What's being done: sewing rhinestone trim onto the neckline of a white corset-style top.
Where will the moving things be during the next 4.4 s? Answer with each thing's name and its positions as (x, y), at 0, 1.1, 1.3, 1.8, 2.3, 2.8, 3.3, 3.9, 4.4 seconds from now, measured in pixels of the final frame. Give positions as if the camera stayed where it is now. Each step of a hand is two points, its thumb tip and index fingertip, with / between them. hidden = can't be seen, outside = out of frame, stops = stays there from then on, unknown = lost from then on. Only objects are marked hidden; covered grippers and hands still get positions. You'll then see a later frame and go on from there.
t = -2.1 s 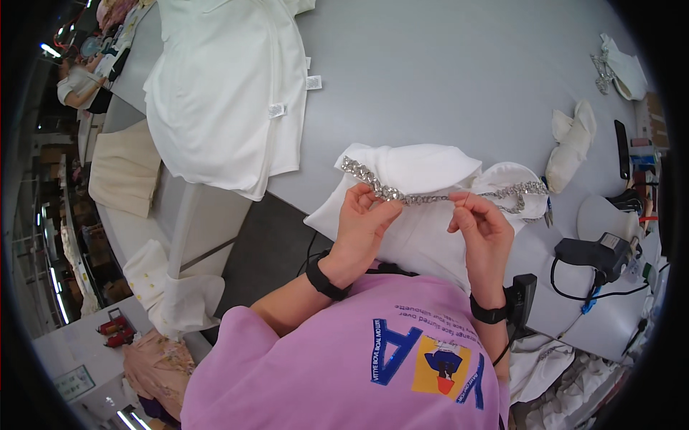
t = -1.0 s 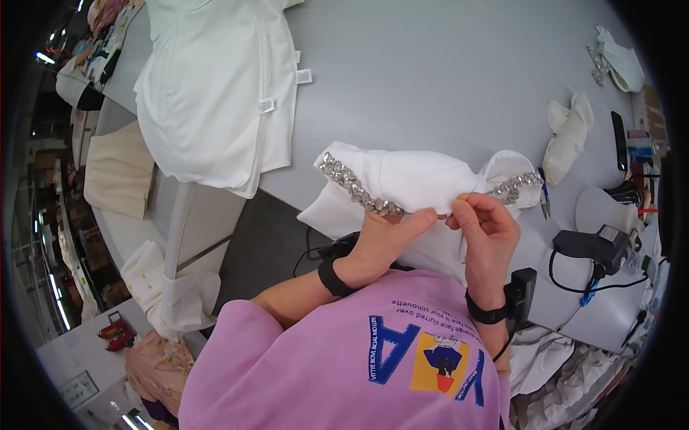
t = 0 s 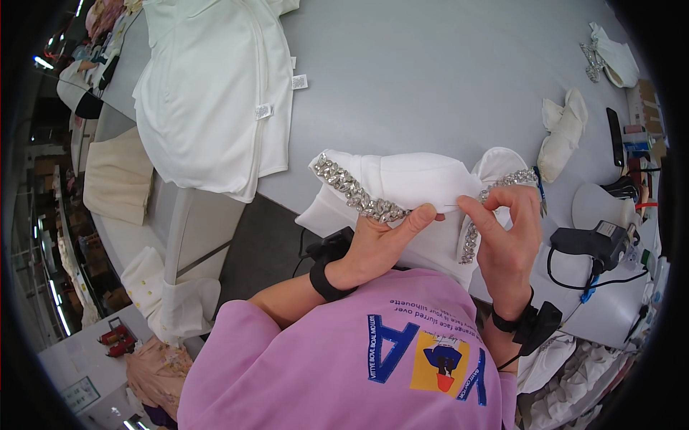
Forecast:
left hand: (431, 211)/(436, 191) (430, 215)/(437, 201) (429, 215)/(434, 198) (427, 217)/(434, 206) (430, 213)/(435, 195) (426, 168)/(434, 175) (403, 121)/(418, 128) (434, 167)/(443, 159) (432, 164)/(438, 162)
right hand: (482, 223)/(470, 198) (473, 222)/(465, 202) (468, 226)/(459, 205) (459, 226)/(456, 212) (448, 237)/(451, 220) (434, 264)/(438, 275) (449, 277)/(443, 266) (449, 200)/(452, 196) (452, 202)/(451, 204)

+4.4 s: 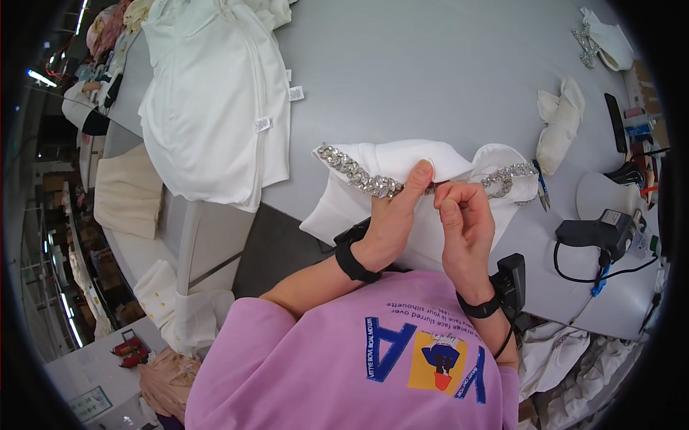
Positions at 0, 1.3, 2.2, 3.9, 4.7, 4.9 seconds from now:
left hand: (422, 164)/(430, 162) (434, 180)/(443, 169) (431, 176)/(442, 173) (432, 163)/(442, 162) (436, 182)/(445, 176) (429, 192)/(436, 183)
right hand: (444, 200)/(444, 202) (456, 177)/(462, 169) (451, 207)/(456, 198) (466, 200)/(459, 195) (477, 182)/(474, 182) (452, 181)/(445, 191)

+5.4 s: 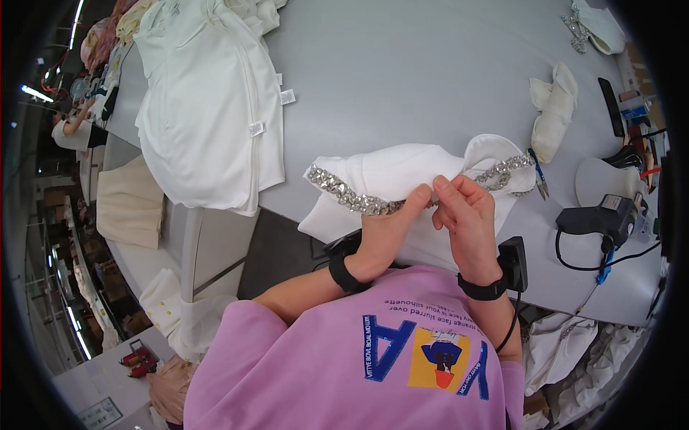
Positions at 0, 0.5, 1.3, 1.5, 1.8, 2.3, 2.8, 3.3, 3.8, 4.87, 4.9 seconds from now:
white corset top with rhinestone trim: (416, 191) (414, 193) (417, 207) (418, 205) (416, 202) (488, 195) stops
left hand: (415, 188)/(423, 183) (411, 199)/(417, 182) (378, 171)/(393, 167) (384, 171)/(394, 168) (376, 154)/(385, 157) (461, 235)/(470, 224) (517, 200)/(518, 217) (487, 136)/(494, 142) (435, 148)/(440, 151) (425, 164)/(425, 175) (425, 164)/(425, 175)
right hand: (442, 178)/(436, 195) (442, 179)/(436, 195) (501, 178)/(493, 167) (522, 181)/(515, 170) (522, 187)/(514, 179) (497, 220)/(483, 218) (506, 234)/(503, 216) (647, 271)/(649, 263) unknown

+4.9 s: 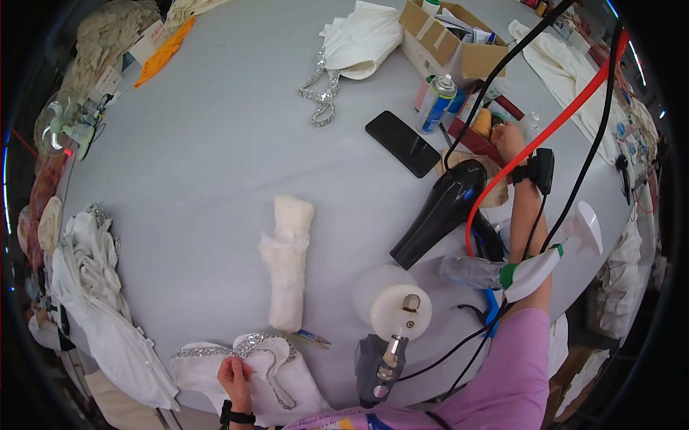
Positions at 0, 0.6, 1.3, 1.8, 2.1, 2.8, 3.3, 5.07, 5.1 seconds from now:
white corset top with rhinestone trim: (261, 382) (261, 382) (261, 382) (261, 382) (261, 382) (261, 382) (261, 382) (241, 384) (241, 384)
left hand: (234, 359)/(241, 363) (234, 356)/(242, 363) (233, 356)/(241, 362) (234, 356)/(242, 362) (234, 356)/(242, 361) (235, 355)/(244, 360) (236, 354)/(245, 357) (195, 374)/(176, 368) (198, 374)/(181, 368)
right hand: (496, 136)/(496, 136) (508, 136)/(510, 136) (526, 128)/(531, 128) (529, 135)/(532, 135) (527, 139)/(529, 139) (528, 140)/(529, 141) (517, 145)/(520, 141) (278, 387)/(271, 369) (278, 387)/(272, 368)

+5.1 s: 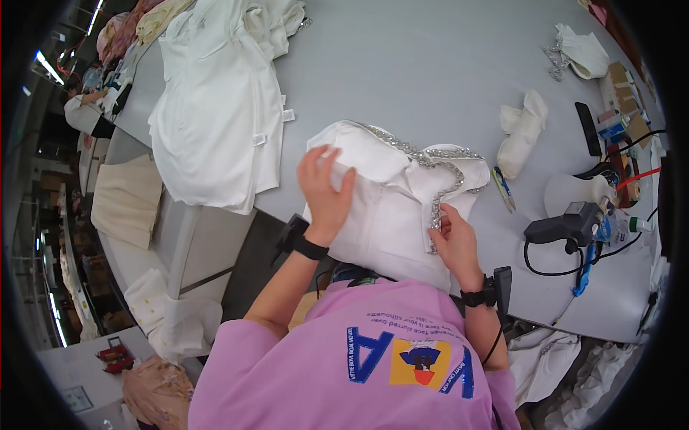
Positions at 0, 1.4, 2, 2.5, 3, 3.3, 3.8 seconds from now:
blue and yellow thread snips: (503, 188) (503, 188) (474, 186) (447, 199) (492, 185) (482, 186) (483, 195)
left hand: (352, 171)/(335, 153) (384, 114)/(383, 104) (401, 203)/(406, 182) (398, 221)/(402, 205) (340, 168)/(340, 164) (366, 126)/(373, 109) (380, 99)/(382, 101)
right hand: (431, 232)/(441, 208) (502, 172)/(509, 158) (479, 198)/(479, 194) (449, 206)/(456, 200) (503, 195)/(505, 188) (496, 181)/(495, 178) (481, 194)/(484, 185)

